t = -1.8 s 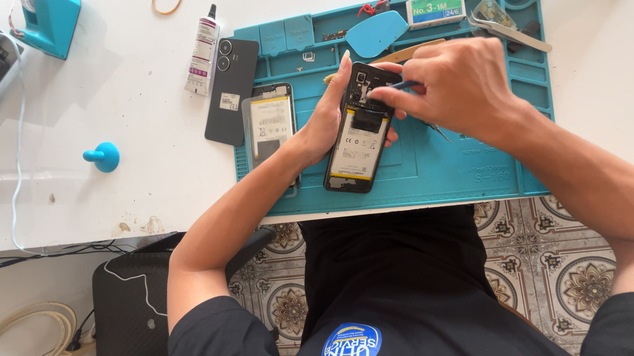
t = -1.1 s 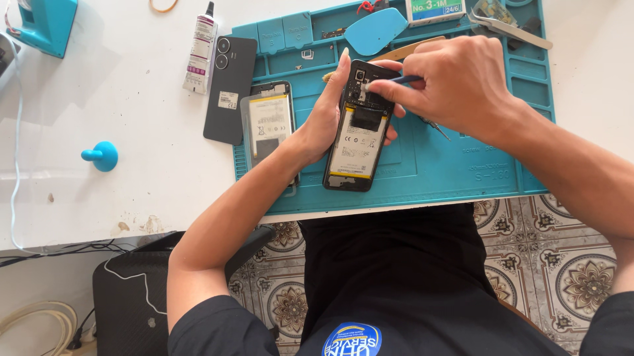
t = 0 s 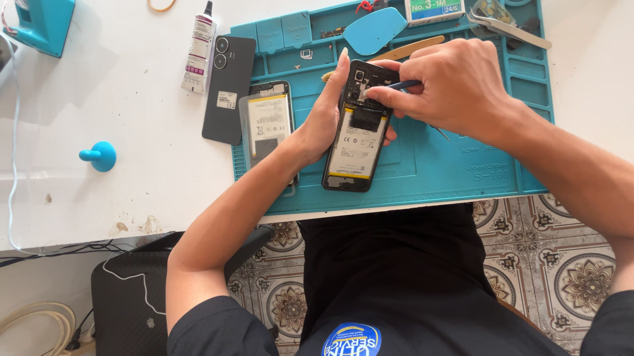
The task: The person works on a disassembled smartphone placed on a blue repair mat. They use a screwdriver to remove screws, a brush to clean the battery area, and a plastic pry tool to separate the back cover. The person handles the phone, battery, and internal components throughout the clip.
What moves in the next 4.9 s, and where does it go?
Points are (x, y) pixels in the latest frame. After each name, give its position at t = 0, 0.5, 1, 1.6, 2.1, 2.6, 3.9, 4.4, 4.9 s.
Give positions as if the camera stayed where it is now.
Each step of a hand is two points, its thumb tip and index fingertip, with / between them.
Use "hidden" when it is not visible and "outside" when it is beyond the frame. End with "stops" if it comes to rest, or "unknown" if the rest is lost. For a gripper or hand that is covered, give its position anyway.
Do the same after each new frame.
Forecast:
thin blue-handled blade tool: (404, 85) (407, 84) (407, 85) (407, 77) (406, 78) (406, 80) (409, 84) (408, 79) (447, 6)
left hand: (339, 57)/(398, 73) (338, 59)/(394, 72) (339, 58)/(396, 74) (338, 56)/(399, 67) (339, 56)/(400, 68) (339, 57)/(398, 68) (339, 55)/(400, 68) (339, 57)/(399, 69) (361, 71)/(394, 59)
right hand: (375, 97)/(420, 95) (376, 97)/(416, 95) (375, 99)/(413, 97) (374, 88)/(411, 82) (373, 88)/(410, 87) (372, 86)/(418, 94) (369, 93)/(412, 94) (370, 89)/(404, 81) outside/(458, 24)

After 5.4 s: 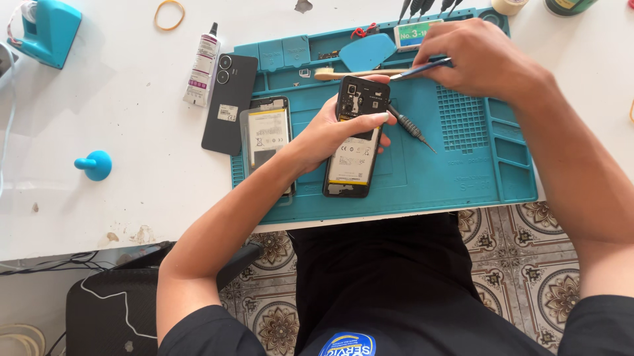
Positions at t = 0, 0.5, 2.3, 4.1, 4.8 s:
opened smartphone with exposed battery: (356, 138) (356, 137) (352, 138) (295, 116) (334, 108)
thin blue-handled blade tool: (428, 67) (439, 30) hidden (412, 83) (412, 83)
wooden toothbrush: (371, 73) (385, 41) hidden (376, 79) (376, 79)
left hand: (381, 120)/(387, 81) (327, 67)/(389, 78) (319, 71)/(386, 76) (290, 54)/(319, 80) (296, 54)/(335, 72)
right hand: (416, 71)/(405, 59) (414, 17)/(425, 26) unknown

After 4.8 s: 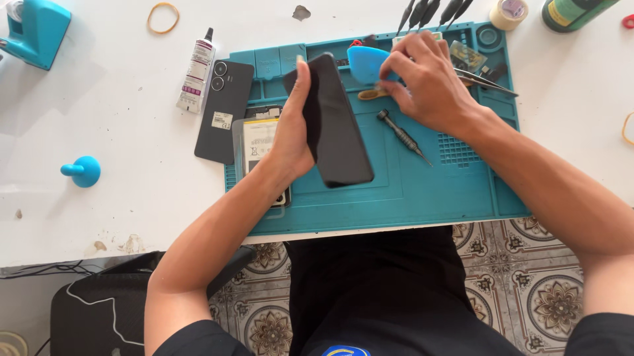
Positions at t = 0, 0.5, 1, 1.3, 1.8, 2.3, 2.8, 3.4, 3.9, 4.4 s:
opened smartphone with exposed battery: (335, 121) (326, 129) (347, 127) (347, 124) (346, 123) (357, 122) (367, 121) (362, 126) (362, 127) (356, 130)
black phone midframe: hidden hidden (346, 122) (345, 119) (345, 119) (350, 102) (364, 100) (360, 105) (361, 106) (355, 117)
blue plastic pry card: (369, 64) (383, 52) (367, 93) (370, 89) (371, 87) (397, 95) (416, 79) (411, 81) (412, 84) (395, 110)
left hand: (298, 65)/(336, 84) (275, 70)/(335, 71) (323, 93)/(327, 61) (330, 93)/(325, 61) (329, 93)/(324, 61) (358, 114)/(330, 60) (372, 127)/(359, 95) (371, 127)/(359, 87) (372, 128)/(360, 87) (352, 112)/(366, 92)
right hand: (375, 86)/(380, 71) (396, 64)/(395, 41) (384, 107)/(389, 89) (386, 101)/(391, 85) (388, 101)/(393, 83) (387, 109)/(397, 91) (403, 82)/(408, 78) (398, 86)/(402, 81) (398, 90)/(404, 88) (381, 119)/(379, 110)

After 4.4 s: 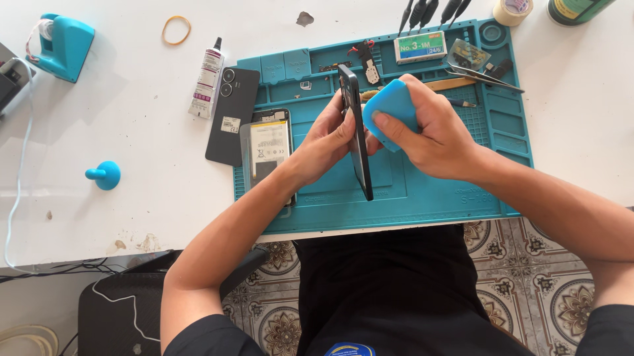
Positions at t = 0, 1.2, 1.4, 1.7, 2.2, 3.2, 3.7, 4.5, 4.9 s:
opened smartphone with exposed battery: (357, 132) (359, 133) (359, 134) (361, 136) (361, 132) (351, 114) (344, 110) (333, 99) (327, 96)
black phone midframe: (356, 119) (358, 118) (358, 120) (360, 120) (360, 115) (351, 92) (343, 89) (330, 78) (323, 75)
blue plastic pry card: (390, 112) (395, 115) (397, 118) (403, 118) (401, 111) (393, 98) (384, 96) (375, 128) (373, 139)
left hand: (352, 115)/(367, 94) (353, 122)/(368, 98) (358, 127)/(365, 93) (364, 133)/(363, 88) (364, 126)/(363, 91) (365, 120)/(350, 85) (360, 113)/(344, 83) (347, 100)/(335, 80) (338, 93)/(328, 76)
right hand: (378, 120)/(376, 112) (379, 124)/(377, 115) (381, 126)/(385, 121) (384, 123)/(394, 119) (382, 118)/(390, 113) (387, 115)/(381, 72) (372, 184)/(388, 44) (352, 175)/(362, 91) (345, 174)/(355, 109)

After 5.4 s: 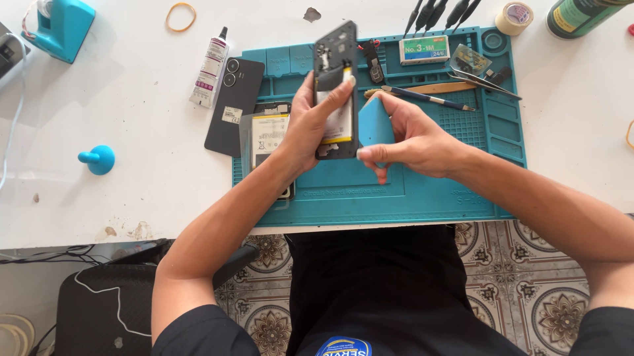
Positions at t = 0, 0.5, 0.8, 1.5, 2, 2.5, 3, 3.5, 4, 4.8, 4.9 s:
opened smartphone with exposed battery: (336, 92) (342, 97) (338, 93) (322, 80) (312, 85) (316, 93) (317, 89) (335, 95) (354, 104) (367, 113) (370, 114)
black phone midframe: (336, 70) (344, 76) (339, 71) (315, 62) (303, 63) (316, 90) (318, 88) (338, 94) (369, 97) (385, 103) (389, 103)
blue plastic pry card: (375, 127) (376, 138) (376, 139) (374, 134) (384, 150) (385, 147) (386, 142) stops
left hand: (346, 84)/(343, 74) (352, 92)/(348, 76) (347, 86)/(344, 72) (326, 70)/(321, 67) (294, 57)/(322, 51) (293, 61)/(298, 59) (324, 65)/(286, 59) (354, 89)/(303, 52) (360, 105)/(345, 65) (388, 137)/(367, 83) (390, 141)/(369, 84)
right hand: (362, 154)/(357, 117) (351, 177)/(359, 132) (348, 171)/(360, 135) (343, 159)/(372, 130) (360, 153)/(387, 142) (359, 150)/(350, 130) (366, 148)/(352, 114) (366, 142)/(360, 107) (378, 122)/(376, 78) (398, 117)/(394, 94) (403, 113)/(400, 95)

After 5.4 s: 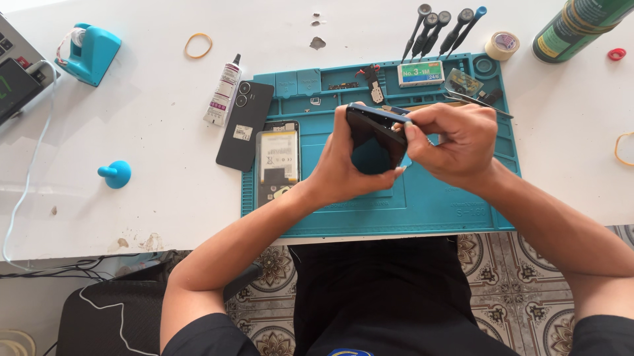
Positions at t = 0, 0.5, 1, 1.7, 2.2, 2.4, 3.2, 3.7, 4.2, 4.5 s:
opened smartphone with exposed battery: (376, 138) (345, 127) (331, 125) stops
black phone midframe: (390, 122) (370, 111) (372, 106) (374, 108) (370, 109) (369, 111) (368, 113) (369, 115) (370, 117) (380, 113)
left hand: (398, 172)/(368, 113) (354, 150)/(340, 80) (328, 138)/(348, 92) (328, 134)/(349, 99) (324, 132)/(349, 105) (320, 130)/(350, 106) (317, 129)/(351, 103) (319, 131)/(352, 107) (322, 133)/(353, 108) (319, 135)/(348, 80)
right hand: (410, 124)/(406, 120) (400, 98)/(393, 86) (399, 101)/(391, 57) (401, 99)/(405, 51) (397, 105)/(397, 62) (395, 110)/(396, 66) (389, 114)/(388, 81) (392, 114)/(389, 74) (393, 115)/(387, 76) (396, 110)/(404, 83)

